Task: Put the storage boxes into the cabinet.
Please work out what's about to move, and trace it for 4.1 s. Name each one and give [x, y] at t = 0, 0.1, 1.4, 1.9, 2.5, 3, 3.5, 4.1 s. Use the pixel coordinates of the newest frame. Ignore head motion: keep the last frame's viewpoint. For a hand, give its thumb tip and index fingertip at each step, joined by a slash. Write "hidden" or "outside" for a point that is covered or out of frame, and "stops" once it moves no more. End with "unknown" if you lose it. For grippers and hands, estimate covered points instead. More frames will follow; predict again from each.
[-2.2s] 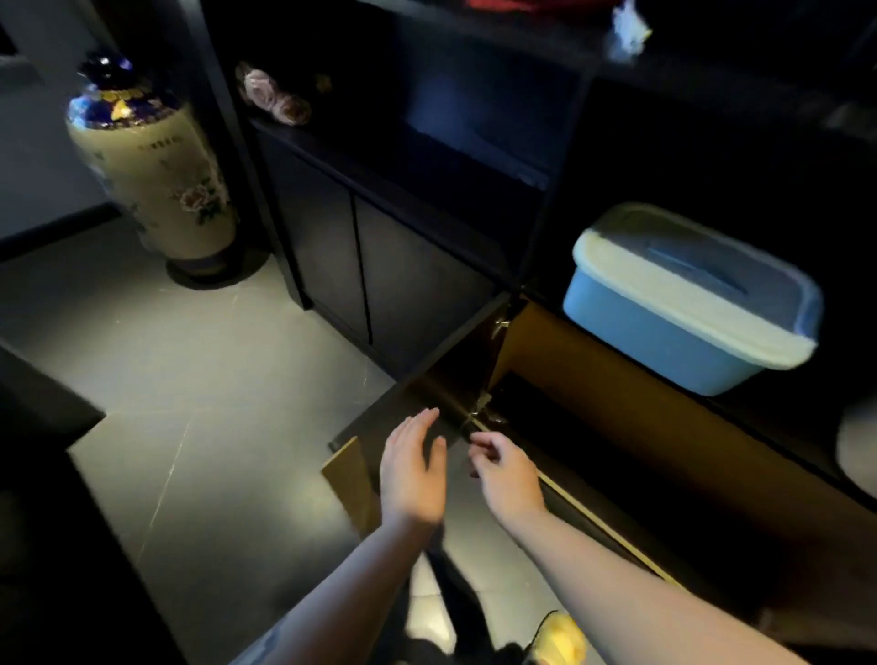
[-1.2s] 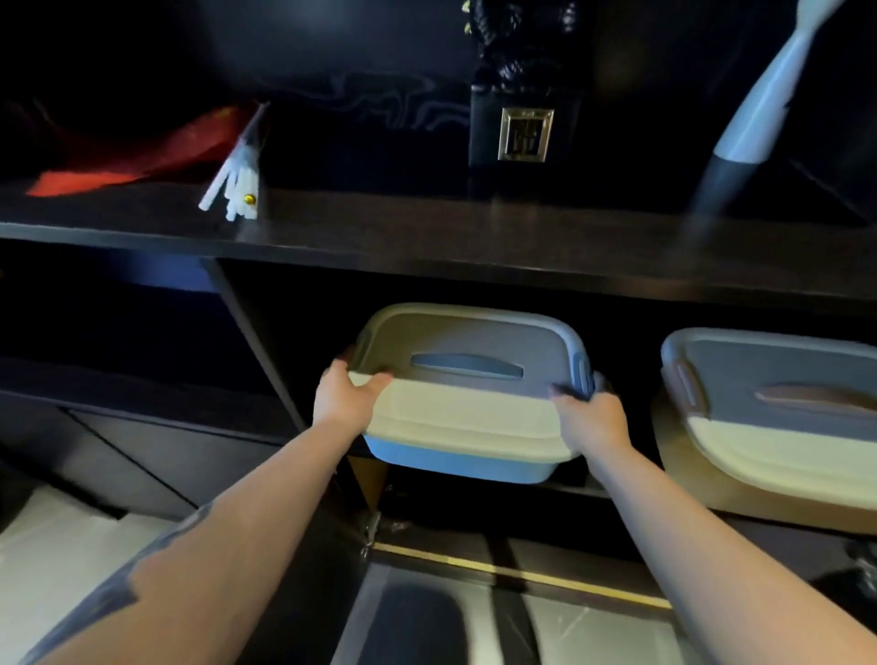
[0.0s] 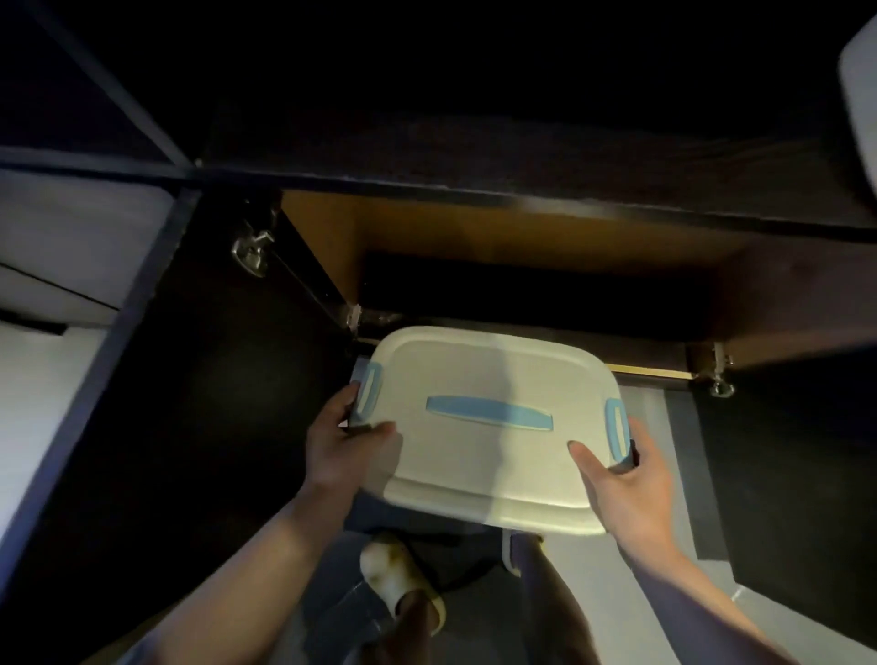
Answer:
blue storage box with white lid: [489, 428] [490, 414] [472, 315] [469, 306] [486, 312] stops
orange storage box with white lid: [863, 96] [863, 96] [863, 96] [863, 96] [863, 96] [863, 96] outside outside
left hand: [392, 427]/[364, 384] [406, 421]/[385, 380] [449, 353]/[447, 330] [435, 350]/[435, 331] [556, 358]/[578, 328] outside outside outside
right hand: [571, 444]/[606, 411] [560, 433]/[586, 401] [476, 361]/[483, 324] [472, 348]/[478, 320] [639, 380]/[640, 349] outside outside outside

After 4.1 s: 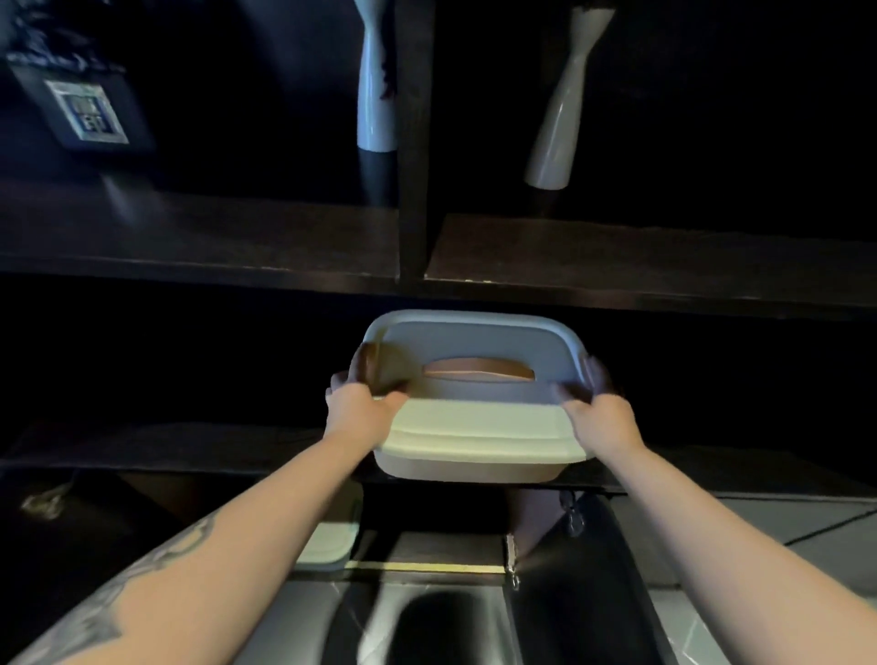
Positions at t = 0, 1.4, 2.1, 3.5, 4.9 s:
orange storage box with white lid: [477, 395] [404, 658] [435, 567] [418, 521] [418, 521]
left hand: [406, 391]/[364, 349] outside/[314, 629] [395, 569]/[374, 542] [369, 586]/[365, 567] outside
right hand: [555, 387]/[593, 368] [451, 658]/[484, 612] [472, 564]/[494, 549] [413, 588]/[409, 554] outside

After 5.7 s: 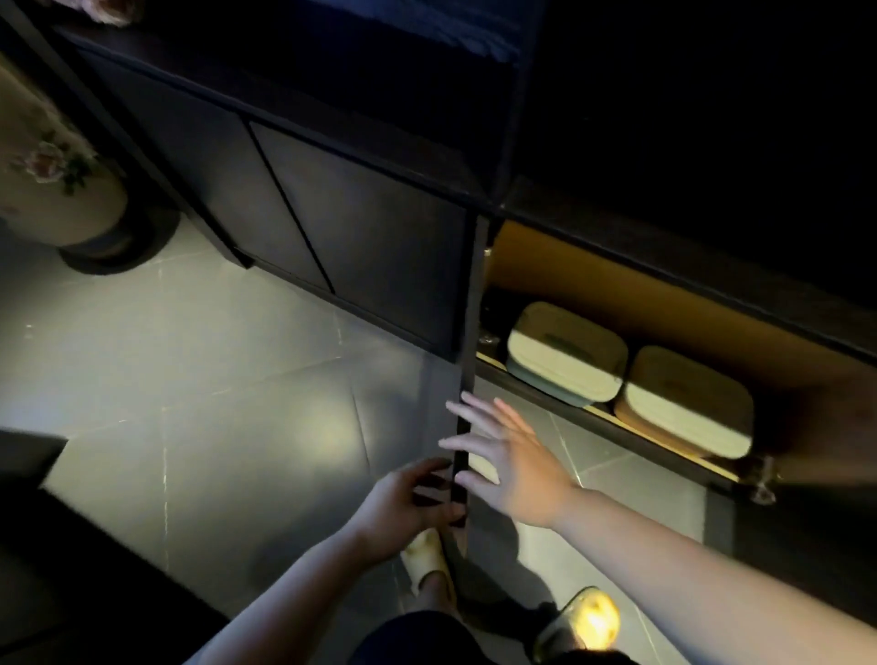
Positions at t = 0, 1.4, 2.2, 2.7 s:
dark cabinet door: [469, 377] [475, 333] stops
left hand: [459, 514]/[456, 466] outside [864, 639]/outside [780, 449]/[788, 423]
right hand: [452, 469]/[436, 441] outside [876, 605]/outside [791, 448]/[858, 417]

